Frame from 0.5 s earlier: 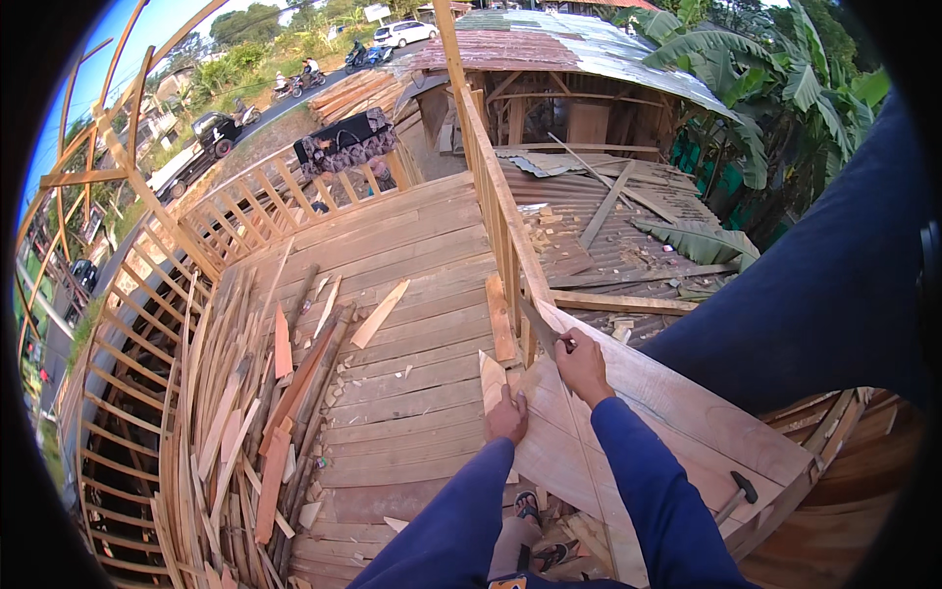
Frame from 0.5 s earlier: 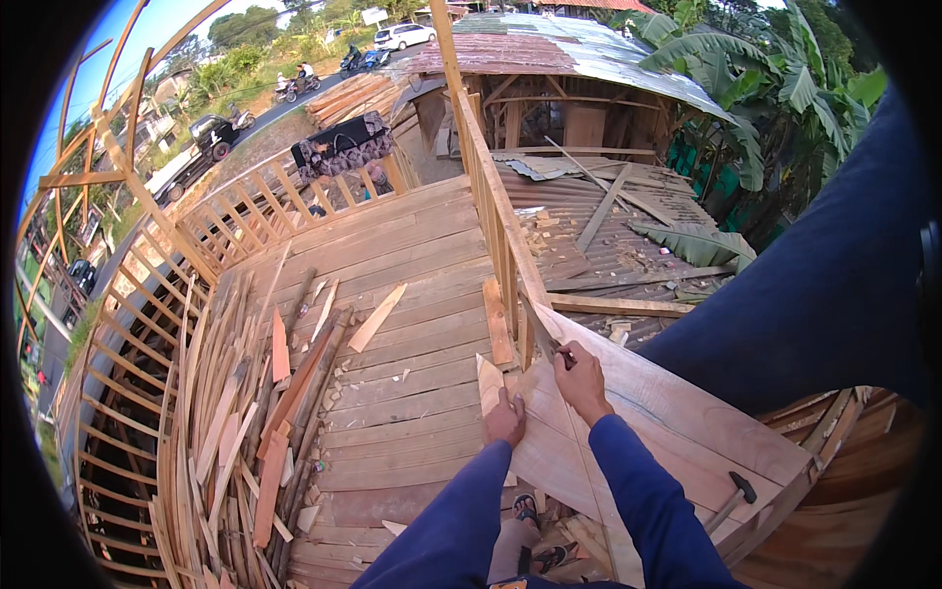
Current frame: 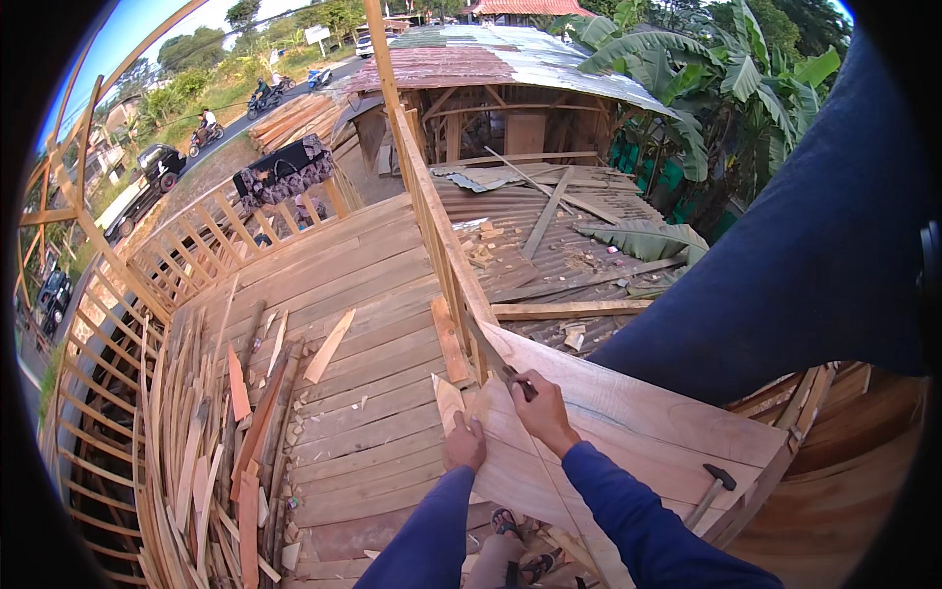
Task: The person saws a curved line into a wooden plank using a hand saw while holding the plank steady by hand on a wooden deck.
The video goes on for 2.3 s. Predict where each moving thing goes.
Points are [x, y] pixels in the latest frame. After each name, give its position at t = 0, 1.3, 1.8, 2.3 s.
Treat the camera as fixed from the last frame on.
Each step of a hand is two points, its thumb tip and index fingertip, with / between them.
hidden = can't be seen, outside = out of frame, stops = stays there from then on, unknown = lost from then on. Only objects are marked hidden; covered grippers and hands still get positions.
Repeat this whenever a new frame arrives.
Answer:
hand saw with dark handle: [502, 368] [495, 359] [542, 454] [556, 478]
right hand: [524, 394]/[525, 388] [521, 374]/[522, 369] [578, 493]/[577, 480] [599, 536]/[596, 525]

